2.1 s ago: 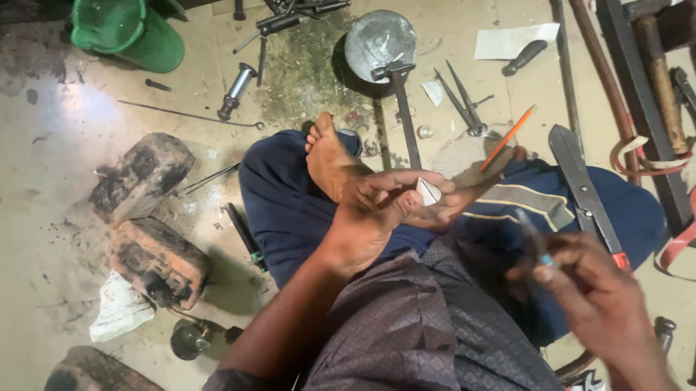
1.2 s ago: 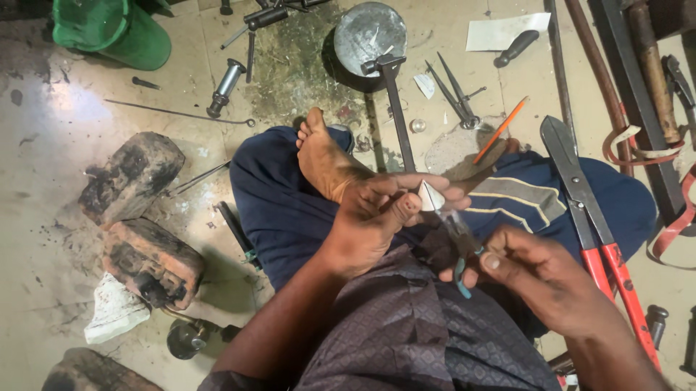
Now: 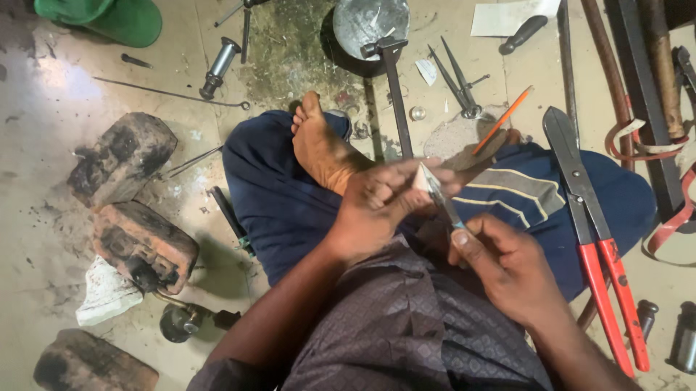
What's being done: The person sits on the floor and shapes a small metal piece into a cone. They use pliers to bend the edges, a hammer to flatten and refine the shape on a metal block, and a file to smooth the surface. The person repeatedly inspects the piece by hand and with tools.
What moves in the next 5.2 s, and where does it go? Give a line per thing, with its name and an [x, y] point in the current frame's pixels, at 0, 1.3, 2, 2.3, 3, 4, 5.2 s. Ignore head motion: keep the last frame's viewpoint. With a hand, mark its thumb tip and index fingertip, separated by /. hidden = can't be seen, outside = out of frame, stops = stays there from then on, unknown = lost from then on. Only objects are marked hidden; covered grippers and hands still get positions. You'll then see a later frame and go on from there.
small silver metal cone: [424, 179] [446, 198] [446, 195] [431, 182] [499, 176] [487, 195] [468, 224]
small round metal cap: [416, 113] [416, 113] [416, 113] [416, 113] hidden [479, 190] [455, 193]
left hand: [424, 190]/[438, 156] [436, 209]/[438, 189] [437, 210]/[440, 181] [423, 191]/[432, 179] [438, 132]/[445, 110] [473, 197]/[494, 187] [447, 196]/[462, 176]
right hand: [460, 238]/[461, 253] [454, 208]/[452, 192] [457, 205]/[450, 193] [452, 206]/[449, 184] [518, 177]/[507, 161] [491, 203]/[490, 184] [486, 229]/[482, 215]

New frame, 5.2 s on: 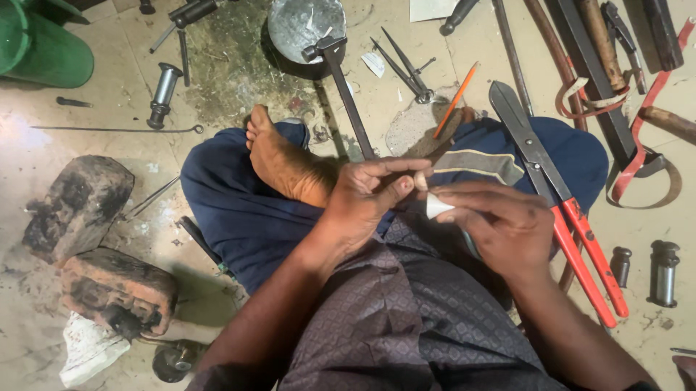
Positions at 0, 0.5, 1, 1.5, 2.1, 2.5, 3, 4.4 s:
small silver metal cone: [437, 206] [436, 195] [432, 203] [430, 207] [422, 196] [404, 189] [408, 197] [409, 204]
small round metal cap: [420, 180] [421, 194] [419, 203] [419, 207] [413, 191] [395, 185] [399, 194] [401, 203]
left hand: [413, 184]/[423, 164] [414, 210]/[420, 176] [419, 219]/[425, 185] [422, 224]/[428, 192] [407, 196]/[416, 178] [382, 179]/[406, 186] [389, 184]/[410, 194] [396, 212]/[408, 187]
right hand: [454, 208]/[447, 196] [453, 201]/[452, 184] [447, 210]/[447, 193] [450, 213]/[446, 195] [441, 208]/[430, 180] [448, 193]/[438, 169] [431, 200]/[423, 186] [430, 226]/[424, 202]

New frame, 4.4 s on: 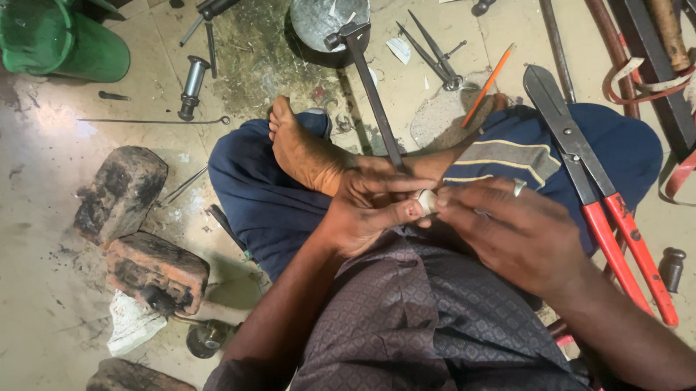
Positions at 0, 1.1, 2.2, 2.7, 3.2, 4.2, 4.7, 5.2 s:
small silver metal cone: [427, 201] [431, 218] [391, 185] [386, 181] [406, 195] [423, 214] [429, 221] [423, 215]
small round metal cap: [419, 200] [418, 218] [383, 190] [379, 187] [393, 192] [408, 209] [415, 220] [411, 213]
left hand: [414, 208]/[427, 183] [422, 237]/[427, 206] [372, 191]/[393, 168] [366, 186]/[388, 165] [386, 207]/[405, 179] [405, 225]/[416, 192] [419, 240]/[425, 204] [412, 227]/[420, 196]
right hand: [450, 224]/[443, 200] [446, 227]/[445, 205] [488, 179]/[497, 149] [489, 182]/[496, 156] [478, 189]/[484, 160] [450, 235]/[455, 203] [443, 231]/[447, 210] [444, 223]/[440, 204]

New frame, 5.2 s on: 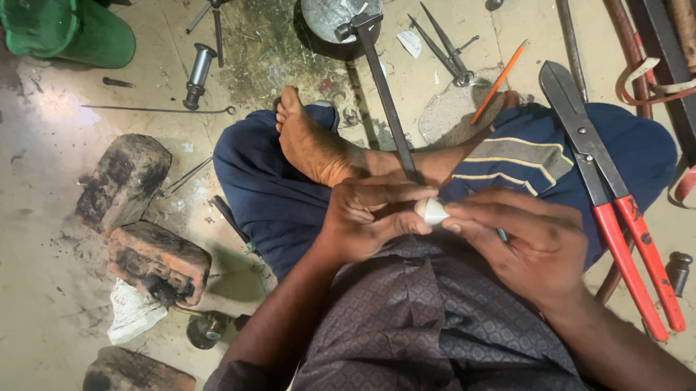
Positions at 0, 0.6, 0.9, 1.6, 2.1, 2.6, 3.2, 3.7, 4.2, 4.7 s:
small silver metal cone: [434, 212] [414, 179] [409, 175] [419, 184] [425, 192] [423, 192] [440, 196] [434, 202] [302, 182] [306, 203]
small round metal cap: [421, 209] [411, 195] [406, 188] [418, 198] [424, 204] [424, 206] [402, 200] [403, 198] [280, 197] [284, 198]
left hand: [422, 224]/[431, 192] [391, 179]/[411, 161] [387, 175]/[406, 165] [397, 183]/[416, 174] [410, 192]/[423, 176] [406, 194]/[423, 183] [423, 213]/[431, 176] [423, 209]/[430, 182] [304, 191]/[298, 176] [317, 209]/[300, 193]
right hand: [454, 221]/[452, 201] [476, 206]/[474, 180] [458, 206]/[460, 183] [444, 201]/[445, 179] [442, 202]/[442, 182] [443, 201]/[444, 189] [454, 194]/[450, 193] [450, 193]/[448, 188] [486, 230]/[495, 200] [487, 255]/[494, 211]

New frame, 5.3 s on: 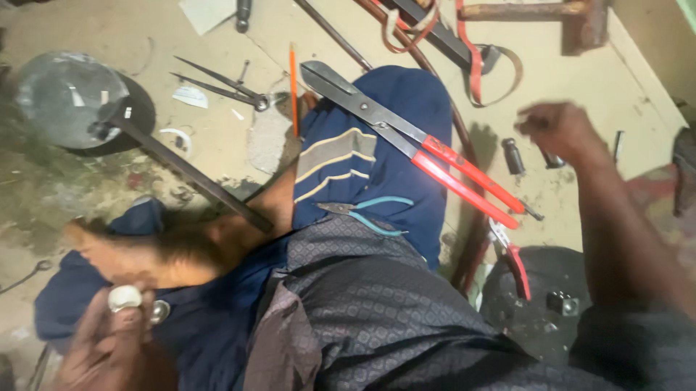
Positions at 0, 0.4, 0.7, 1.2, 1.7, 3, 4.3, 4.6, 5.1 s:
small silver metal cone: [124, 299] [160, 275] [146, 252] [184, 199] [138, 203] [159, 223] [168, 251] [174, 247] [184, 242]
small red-handled spring cutters: [508, 252] [508, 252] [508, 252] hidden hidden [256, 245] [203, 291] [212, 282] [227, 273]
left hand: [125, 324]/[111, 294] [154, 263]/[172, 248] [147, 259]/[148, 251] [176, 219]/[164, 199] [132, 226]/[129, 199] [153, 241]/[129, 225] [163, 259]/[133, 255] [163, 268]/[138, 260] [172, 263]/[155, 249]
right hand: [528, 129]/[526, 114] [545, 107]/[541, 98] [518, 215]/[526, 204] [470, 243]/[492, 214] unknown

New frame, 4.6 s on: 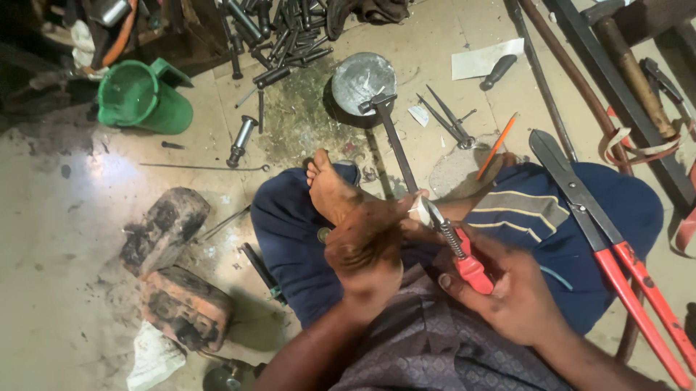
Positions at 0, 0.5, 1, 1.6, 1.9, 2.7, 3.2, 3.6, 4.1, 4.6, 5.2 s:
small silver metal cone: [422, 211] [412, 213] [406, 218] [405, 221] [402, 221] [401, 227] [398, 228] [403, 235] [405, 237] [402, 237] [409, 244]
small red-handled spring cutters: [457, 245] [455, 248] [455, 246] [452, 252] [450, 252] [448, 250] [448, 250] [449, 252] [450, 255] [449, 257] [451, 261]
left hand: [397, 219]/[405, 204] [393, 221]/[396, 205] [393, 228]/[390, 209] [393, 230]/[391, 212] [390, 226]/[392, 209] [402, 237]/[389, 212] [398, 237]/[394, 220] [403, 244]/[397, 228] [404, 245]/[400, 231] [402, 243]/[398, 233] [408, 249]/[408, 238]
right hand: [446, 283]/[447, 239] [450, 283]/[451, 240] [449, 283]/[461, 230] [447, 286]/[453, 234] [447, 286]/[452, 236] [445, 292]/[463, 231] [451, 287]/[462, 233] [452, 291]/[461, 226] [456, 295]/[463, 233] [449, 295]/[467, 228] [450, 301]/[463, 242]

